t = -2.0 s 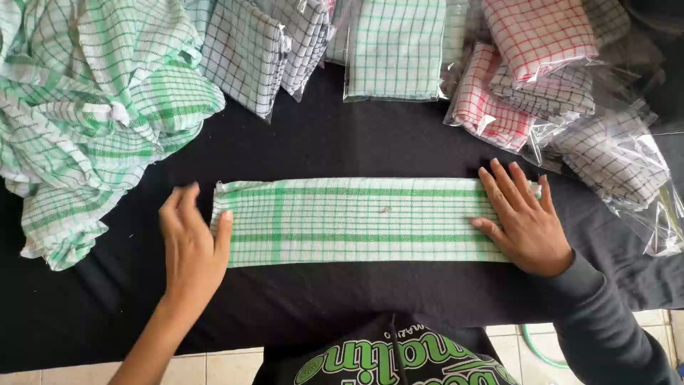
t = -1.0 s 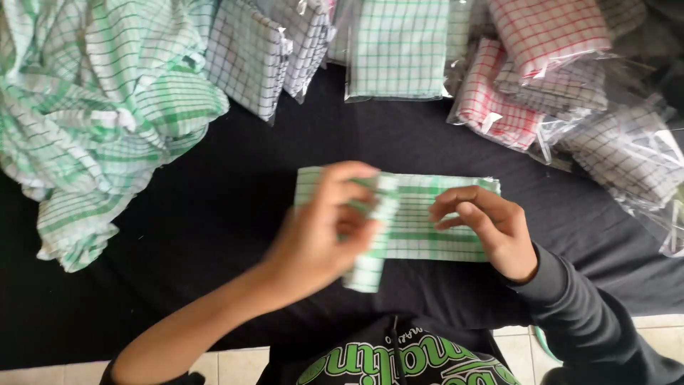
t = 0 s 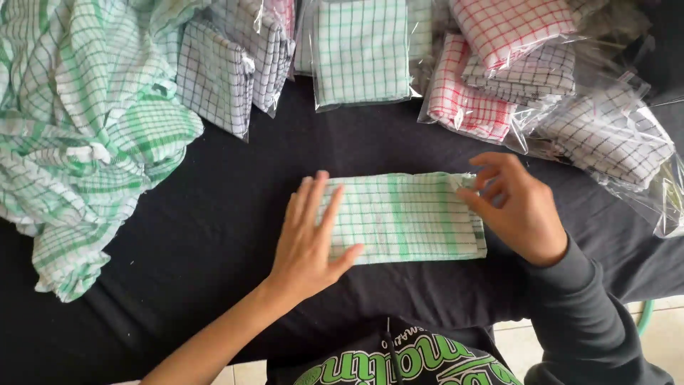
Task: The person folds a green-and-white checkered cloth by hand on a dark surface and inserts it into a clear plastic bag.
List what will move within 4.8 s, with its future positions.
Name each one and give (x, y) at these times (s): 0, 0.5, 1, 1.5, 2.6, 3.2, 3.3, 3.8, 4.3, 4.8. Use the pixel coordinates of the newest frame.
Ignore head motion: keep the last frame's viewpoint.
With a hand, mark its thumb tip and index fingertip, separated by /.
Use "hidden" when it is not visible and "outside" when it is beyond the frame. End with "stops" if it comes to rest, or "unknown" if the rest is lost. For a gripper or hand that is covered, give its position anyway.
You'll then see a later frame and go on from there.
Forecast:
green-and-white checkered cloth: (395, 217) (390, 217) (392, 219) (342, 226) (385, 212) stops
clear plastic bag: hidden hidden hidden hidden hidden hidden hidden hidden (601, 102) (638, 44)
left hand: (362, 245)/(342, 186) (326, 216)/(310, 211) (329, 216)/(307, 213) (268, 230)/(253, 222) (398, 213)/(419, 198) (420, 250)/(432, 194) (418, 249)/(430, 194) (417, 248)/(427, 196) stops
right hand: (462, 195)/(477, 162) (404, 255)/(395, 227) (375, 347)/(360, 365) (417, 265)/(385, 260) (435, 188)/(429, 172) (500, 148)/(499, 136) (504, 142)/(501, 116) (527, 126)/(531, 126) (534, 123)/(536, 127) (544, 98)/(556, 91)

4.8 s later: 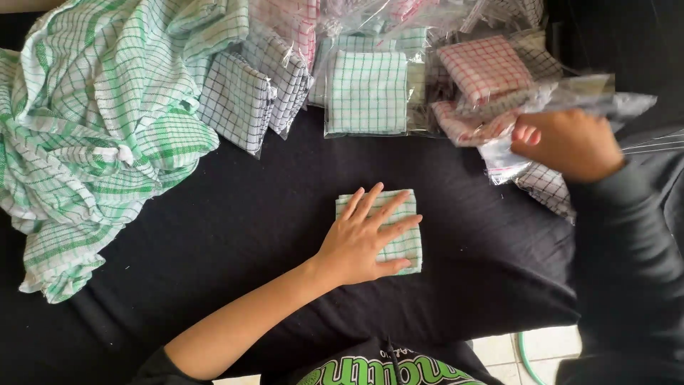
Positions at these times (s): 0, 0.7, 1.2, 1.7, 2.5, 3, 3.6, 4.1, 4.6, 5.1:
green-and-white checkered cloth: (379, 232) (379, 232) (379, 232) (379, 232) (379, 232) (379, 232) (379, 232) (375, 231) (401, 192) (391, 185)
clear plastic bag: (582, 107) (551, 114) (537, 121) (443, 164) (382, 196) (363, 207) (292, 270) (276, 244) (286, 233) (294, 237)
left hand: (409, 263)/(420, 217) (405, 262)/(417, 215) (408, 263)/(419, 214) (379, 194)/(359, 150) (364, 175)/(353, 182) (345, 211)/(343, 201) (286, 261)/(291, 260) (304, 225)/(312, 215) (307, 209)/(311, 207) (315, 213)/(322, 201)
right hand: (515, 142)/(523, 137) (526, 146)/(522, 143) (579, 80)/(581, 81) (502, 111)/(493, 109) (417, 187)/(421, 128) (385, 227)/(385, 159) (395, 200)/(430, 205) (385, 218)/(391, 183) (406, 189)/(403, 171) (408, 196)/(419, 172)

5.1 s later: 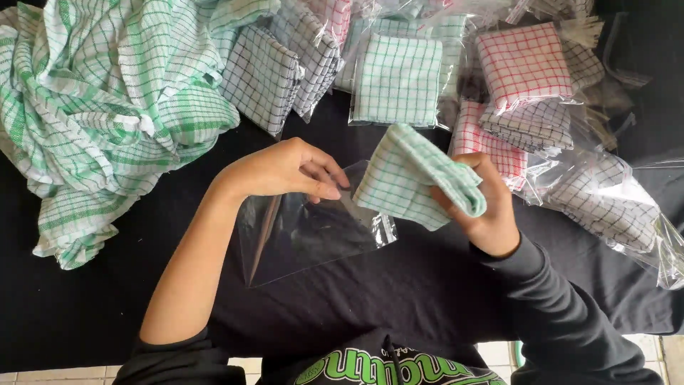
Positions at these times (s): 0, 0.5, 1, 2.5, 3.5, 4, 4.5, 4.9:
green-and-white checkered cloth: (417, 179) (397, 203) (395, 206) (439, 164) (414, 155) (410, 156) (411, 147) (417, 150)
clear plastic bag: (315, 225) (312, 221) (315, 216) (348, 123) (378, 117) (383, 115) (393, 112) (402, 116)
left hand: (340, 201)/(345, 189) (344, 193)/(350, 171) (347, 187)/(352, 161) (403, 186)/(361, 118) (412, 189)/(406, 159) (414, 212)/(409, 179) (386, 170)/(387, 157) (398, 190)/(395, 175)
right hand: (434, 192)/(448, 168) (409, 201)/(407, 179) (407, 206)/(397, 177) (446, 167)/(456, 140) (437, 170)/(435, 164) (430, 160)/(430, 169) (433, 166)/(426, 163) (422, 172)/(421, 151)

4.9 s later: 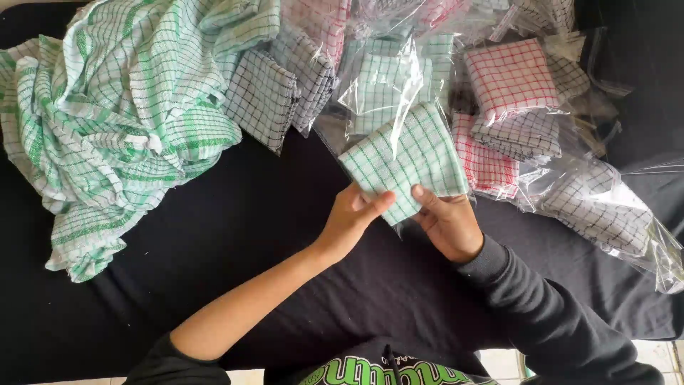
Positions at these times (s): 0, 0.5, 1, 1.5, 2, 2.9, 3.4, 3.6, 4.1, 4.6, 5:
green-and-white checkered cloth: (404, 163) (405, 163) (395, 171) (392, 173) (398, 167) (416, 171) (381, 188) (380, 188) (377, 196) (353, 140) (405, 158)
clear plastic bag: (392, 130) (392, 137) (384, 145) (385, 150) (386, 145) (412, 159) (388, 189) (391, 190) (397, 199) (377, 135) (423, 141)
left hand: (391, 200)/(389, 186) (408, 207)/(390, 160) (374, 192)/(379, 155) (307, 141)/(350, 116) (401, 208)/(397, 179) (280, 129)/(364, 126) (365, 189)/(363, 158) (364, 194)/(363, 165) (379, 205)/(379, 171) (335, 131)/(335, 118) (359, 173)/(374, 134)
right hand: (412, 183)/(412, 163) (416, 187)/(413, 167) (418, 187)/(407, 166) (411, 190)/(409, 168) (417, 183)/(412, 164) (438, 186)/(429, 142) (417, 182)/(407, 191) (403, 173)/(406, 197) (402, 189)/(401, 202) (472, 166)/(456, 161) (471, 156)/(455, 157)

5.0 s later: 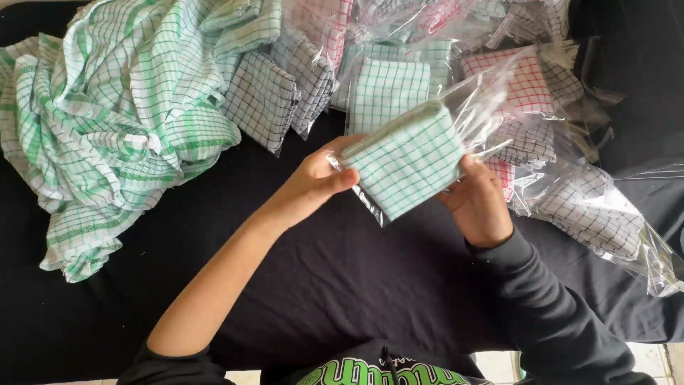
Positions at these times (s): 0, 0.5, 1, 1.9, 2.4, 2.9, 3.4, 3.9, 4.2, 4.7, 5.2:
green-and-white checkered cloth: (404, 160) (387, 213) (383, 222) (391, 224) (473, 149) (492, 70) stops
clear plastic bag: (422, 144) (392, 194) (383, 207) (385, 207) (493, 124) (514, 67) stops
green-and-white checkered cloth: hidden hidden hidden (167, 59) (167, 59) (167, 59) (167, 59) (167, 76) (114, 59) (247, 129) (311, 179)
left hand: (359, 175)/(373, 137) (372, 186)/(371, 164) (353, 175)/(316, 121) (385, 225)/(380, 181) (383, 245)/(401, 225) (382, 235)/(392, 212) (319, 226)/(312, 188) (159, 118)/(163, 134) outside (352, 228)/(357, 204) (423, 298)/(457, 290)
right hand: (468, 160)/(452, 160) (424, 189)/(422, 194) (426, 175)/(457, 129) (404, 197)/(415, 191) (527, 148)/(535, 138) (506, 139)/(522, 119) (377, 243)/(374, 200) (380, 246)/(374, 203) (379, 246)/(373, 205) (388, 235)/(376, 203) (399, 249)/(388, 210)

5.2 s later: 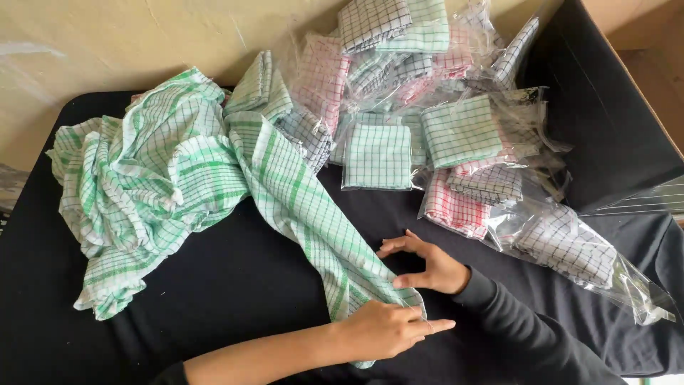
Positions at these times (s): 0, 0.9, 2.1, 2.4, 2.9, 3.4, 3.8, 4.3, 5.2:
green-and-white checkered cloth: (315, 225) (366, 242) (375, 263) (370, 271) (367, 273) (367, 272) (369, 263) (370, 262) (365, 258)
left hand: (421, 333)/(450, 323) (323, 275)/(320, 263) (312, 355)/(310, 358) (319, 290)/(323, 291) (327, 227)/(325, 203) (334, 230)/(325, 202) (332, 230)/(325, 189) (333, 232)/(322, 186) (333, 233)/(328, 193)
right hand: (395, 285)/(383, 250) (456, 235)/(447, 233) (480, 202)/(486, 195) (474, 203)/(487, 193) (462, 226)/(452, 230) (445, 238)/(452, 215) (470, 208)/(478, 181) (496, 197)/(495, 187) (485, 252)/(487, 193)

